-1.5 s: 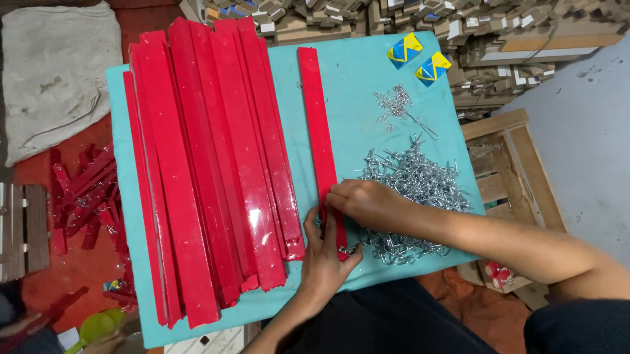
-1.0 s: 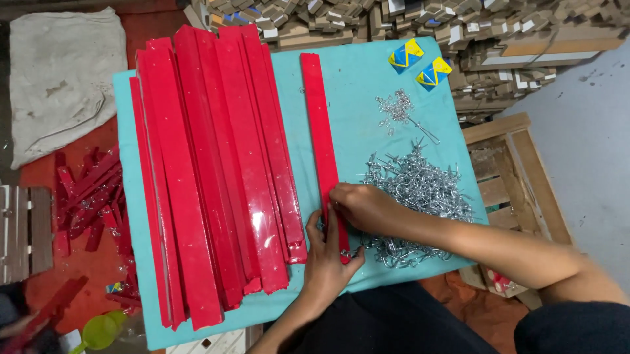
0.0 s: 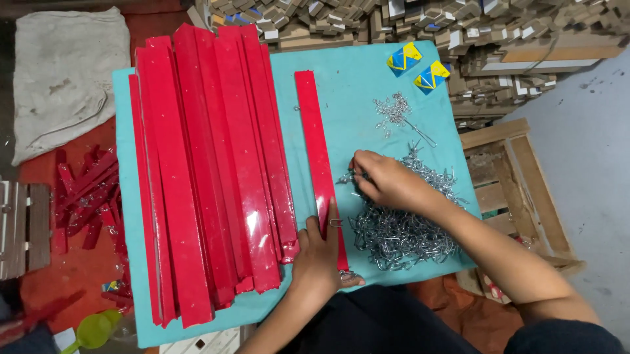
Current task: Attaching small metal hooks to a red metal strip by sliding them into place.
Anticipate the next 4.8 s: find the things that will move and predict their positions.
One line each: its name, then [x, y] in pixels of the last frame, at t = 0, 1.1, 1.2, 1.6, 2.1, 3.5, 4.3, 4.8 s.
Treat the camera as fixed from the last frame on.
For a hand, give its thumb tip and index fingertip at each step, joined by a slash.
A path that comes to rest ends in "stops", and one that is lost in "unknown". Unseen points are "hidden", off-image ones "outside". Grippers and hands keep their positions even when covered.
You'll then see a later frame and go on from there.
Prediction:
metal hook: [348, 175] [337, 171] [336, 170] [337, 168] [336, 168] [323, 170] stops
metal hook: hidden hidden hidden hidden hidden hidden [343, 162] [328, 122]
left hand: [365, 285]/[330, 202] [363, 288]/[330, 195] [364, 287]/[329, 195] [362, 286]/[329, 196] [362, 288]/[329, 195] [350, 285]/[330, 200] [364, 283]/[330, 195] [359, 283]/[330, 196]
right hand: [358, 180]/[362, 177] [334, 172]/[335, 172] [334, 171]/[335, 171] [334, 170]/[334, 170] [333, 170]/[333, 169] [336, 178]/[333, 178] [348, 162]/[348, 163] [325, 124]/[327, 120]

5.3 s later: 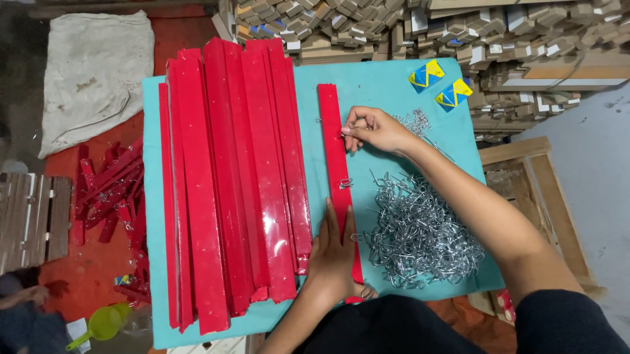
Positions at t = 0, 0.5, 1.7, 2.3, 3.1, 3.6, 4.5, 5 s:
metal hook: hidden hidden hidden [375, 173] [351, 102] [343, 84] [338, 83] [333, 87]
right hand: [342, 131]/[348, 134] [344, 128]/[349, 133] [329, 134]/[338, 137] [373, 181]/[375, 174] [348, 102]/[348, 105] [335, 86]/[342, 91] [329, 87]/[334, 91] [327, 92]/[331, 84]

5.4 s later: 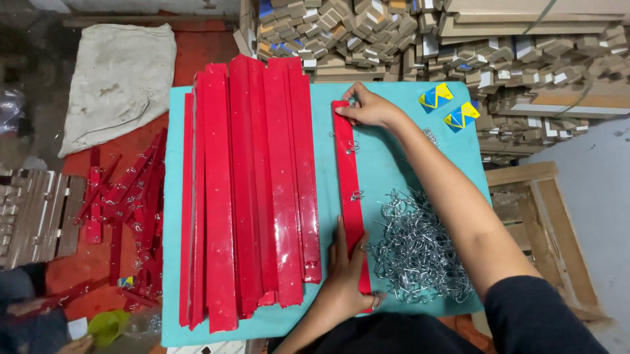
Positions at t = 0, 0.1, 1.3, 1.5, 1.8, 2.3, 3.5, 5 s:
red strip: [351, 204] [353, 208] [396, 179] [433, 182] [507, 213] [611, 307] [516, 291] [515, 291]
metal hook: [365, 248] [365, 248] [381, 243] [404, 237] [467, 247] [572, 315] [506, 298] [506, 296]
metal hook: [357, 196] [357, 196] [402, 186] [440, 188] [528, 216] outside [532, 289] [533, 287]
metal hook: [352, 148] [352, 148] [426, 125] [480, 133] [585, 186] outside hidden hidden
metal hook: [351, 105] [349, 113] [451, 79] [519, 96] outside outside hidden hidden
left hand: [384, 301]/[366, 234] [385, 298]/[366, 237] [383, 298]/[355, 230] [389, 295]/[364, 235] [431, 312]/[416, 236] [568, 333]/[567, 299] [509, 306]/[505, 291] [503, 309]/[497, 292]
right hand: [337, 108]/[345, 104] [341, 98]/[349, 104] [450, 37]/[441, 45] [526, 58]/[508, 61] outside/[616, 135] outside [532, 281]/[537, 279] [548, 282]/[544, 276]

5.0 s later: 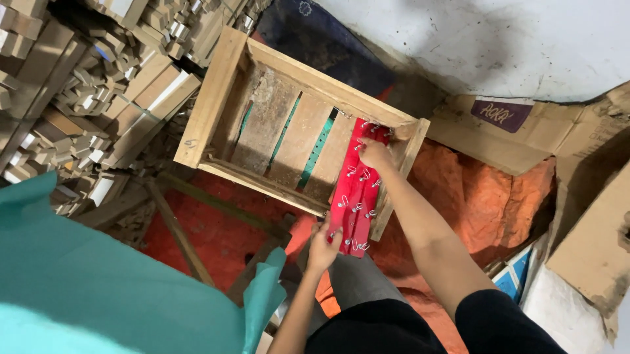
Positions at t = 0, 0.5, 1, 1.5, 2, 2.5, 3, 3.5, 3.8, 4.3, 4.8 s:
red strip: [346, 185] [349, 186] [360, 179] [360, 179] [360, 179] [360, 179] [360, 179] [360, 179] hidden hidden hidden
left hand: [342, 232]/[329, 214] [344, 218]/[328, 209] outside outside outside outside outside outside outside outside outside
right hand: [358, 151]/[357, 140] [360, 167]/[366, 152] [277, 289]/[285, 301] outside outside outside outside outside outside outside outside

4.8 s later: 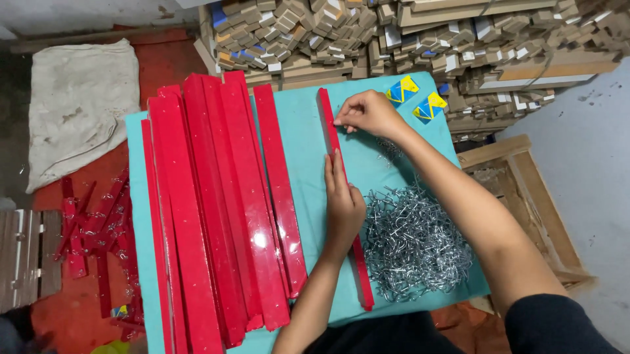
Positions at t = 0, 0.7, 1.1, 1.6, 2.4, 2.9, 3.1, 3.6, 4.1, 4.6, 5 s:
right hand: [339, 122]/[340, 122] [335, 123]/[334, 122] [330, 134]/[330, 116] [330, 123]/[336, 121] stops

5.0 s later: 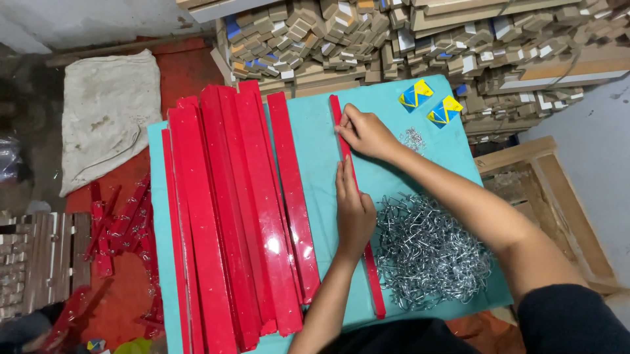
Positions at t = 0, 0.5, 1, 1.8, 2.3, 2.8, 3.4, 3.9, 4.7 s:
red strip: [355, 203] [355, 203] [358, 203] [357, 194] [354, 194] [356, 189] stops
small screw eye: hidden hidden hidden hidden [403, 160] [374, 258] stops
left hand: [357, 196]/[349, 156] [356, 198]/[347, 157] [359, 196]/[349, 157] [361, 188]/[344, 152] [385, 282]/[356, 240] stops
right hand: [336, 131]/[342, 125] [340, 132]/[341, 124] [337, 129]/[346, 137] [404, 147]/[405, 145] [408, 152]/[410, 150] [378, 260]/[373, 255] [365, 265]/[374, 265] [377, 265]/[368, 261] [384, 269]/[362, 259]

